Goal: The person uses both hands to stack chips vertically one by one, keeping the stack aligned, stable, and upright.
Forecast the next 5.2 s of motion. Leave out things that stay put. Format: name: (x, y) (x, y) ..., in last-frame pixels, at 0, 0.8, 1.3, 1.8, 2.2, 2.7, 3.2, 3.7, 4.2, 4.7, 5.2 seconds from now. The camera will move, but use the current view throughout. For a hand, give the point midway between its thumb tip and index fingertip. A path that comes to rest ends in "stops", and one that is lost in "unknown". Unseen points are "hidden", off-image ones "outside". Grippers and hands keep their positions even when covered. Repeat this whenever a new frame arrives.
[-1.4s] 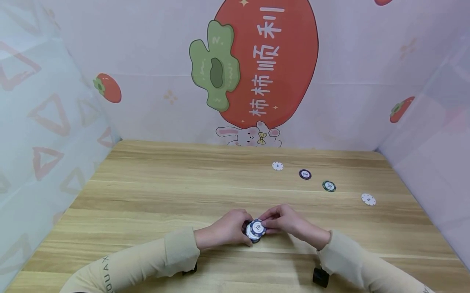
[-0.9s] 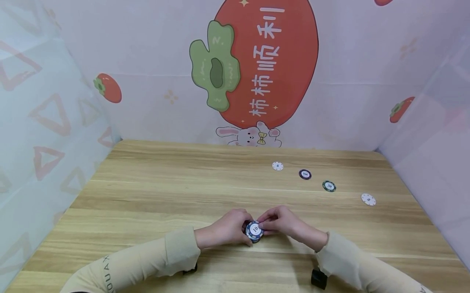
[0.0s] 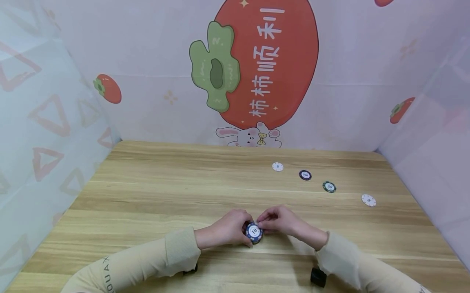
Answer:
white poker chip: (278, 167) (278, 167) (277, 167) (276, 167) (275, 168) (274, 174) (273, 189) (268, 203) (263, 214) (260, 221) (256, 227)
right hand: (255, 225) (262, 191) (267, 174) (268, 167) (270, 166) (270, 175) (267, 186) (264, 198) (260, 210) (259, 217) (255, 222)

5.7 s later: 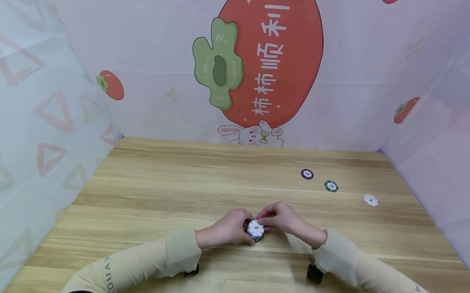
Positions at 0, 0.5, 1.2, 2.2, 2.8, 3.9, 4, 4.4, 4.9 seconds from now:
purple poker chip: (308, 174) (308, 174) (308, 174) (308, 174) (306, 173) (306, 180) (306, 181) (302, 187) (294, 198)
right hand: (254, 223) (254, 223) (269, 210) (294, 174) (300, 174) (301, 178) (301, 178) (296, 184) (288, 192)

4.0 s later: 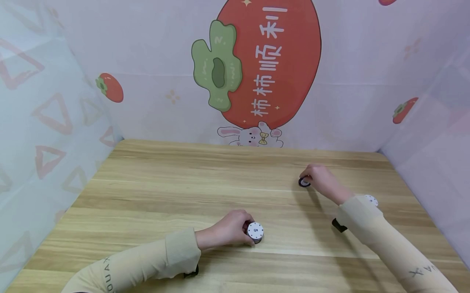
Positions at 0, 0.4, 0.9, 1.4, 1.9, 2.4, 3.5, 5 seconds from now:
purple poker chip: (305, 181) (301, 188) (292, 198) (285, 205) (277, 212) (268, 221) (257, 229) (256, 230)
right hand: (300, 179) (296, 184) (288, 193) (282, 201) (275, 209) (268, 216) (256, 226) (265, 216)

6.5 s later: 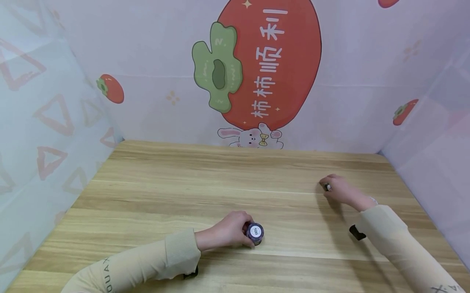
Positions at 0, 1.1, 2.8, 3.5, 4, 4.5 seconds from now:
green poker chip: (328, 187) (329, 191) (293, 207) (273, 216) (264, 224) (260, 229)
right hand: (320, 189) (325, 188) (291, 202) (272, 212) (263, 220) (258, 223)

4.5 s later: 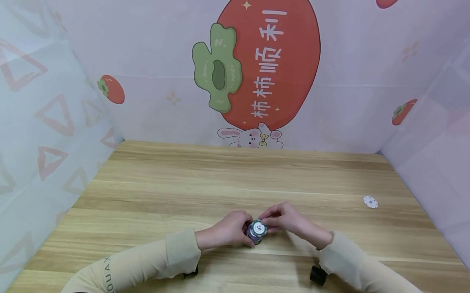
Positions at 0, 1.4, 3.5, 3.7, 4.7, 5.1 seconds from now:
white poker chip: (371, 202) (371, 202) hidden (365, 199) (345, 198) (332, 200)
right hand: (258, 222) (284, 214) unknown

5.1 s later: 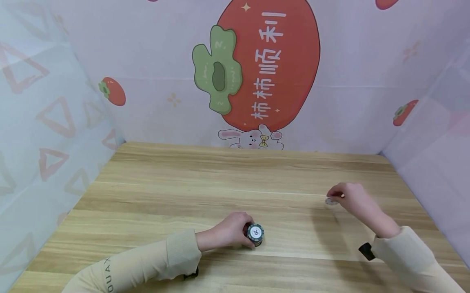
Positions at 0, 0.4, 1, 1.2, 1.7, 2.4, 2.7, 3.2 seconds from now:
white poker chip: (332, 201) (319, 207) (297, 214) (290, 214) (276, 215) (263, 224) (261, 227) (256, 230)
right hand: (327, 200) (314, 205) (295, 210) (288, 210) (274, 211) (261, 220) (259, 222) (256, 225)

